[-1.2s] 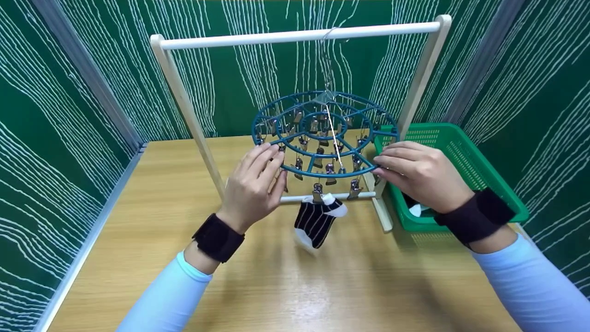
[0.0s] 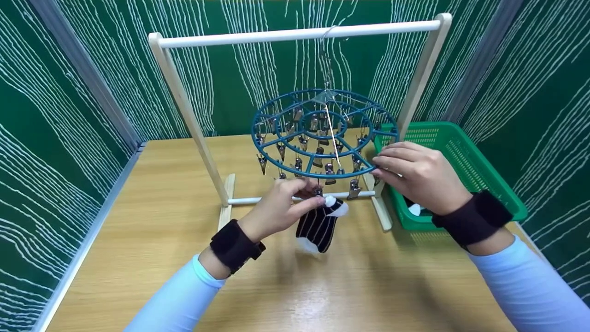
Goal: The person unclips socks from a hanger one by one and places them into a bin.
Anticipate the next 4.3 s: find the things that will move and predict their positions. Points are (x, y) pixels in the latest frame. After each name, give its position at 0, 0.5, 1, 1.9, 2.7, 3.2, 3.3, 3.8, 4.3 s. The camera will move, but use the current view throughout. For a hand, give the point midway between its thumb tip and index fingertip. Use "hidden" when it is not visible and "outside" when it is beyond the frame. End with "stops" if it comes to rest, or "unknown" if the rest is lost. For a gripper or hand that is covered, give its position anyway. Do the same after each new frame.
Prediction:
black sock with white stripes: (317, 224) (317, 224) (317, 224) (315, 221) (320, 225) (334, 232) (340, 232) (361, 225) (395, 209)
left hand: (335, 194) (336, 193) (336, 192) (335, 190) (331, 192) (328, 190) (328, 191) (325, 191) (325, 185)
right hand: (385, 167) (402, 165) (385, 207) (330, 225) (333, 227) (355, 238) (359, 237) (376, 227) (410, 206)

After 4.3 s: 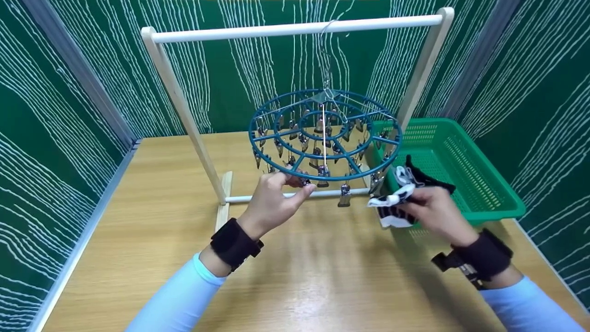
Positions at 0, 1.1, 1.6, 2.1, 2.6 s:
black sock with white stripes: (395, 207) (442, 151) (439, 147) (417, 163) (413, 165)
right hand: (409, 204) (464, 138) (462, 144) (444, 169) (440, 174)

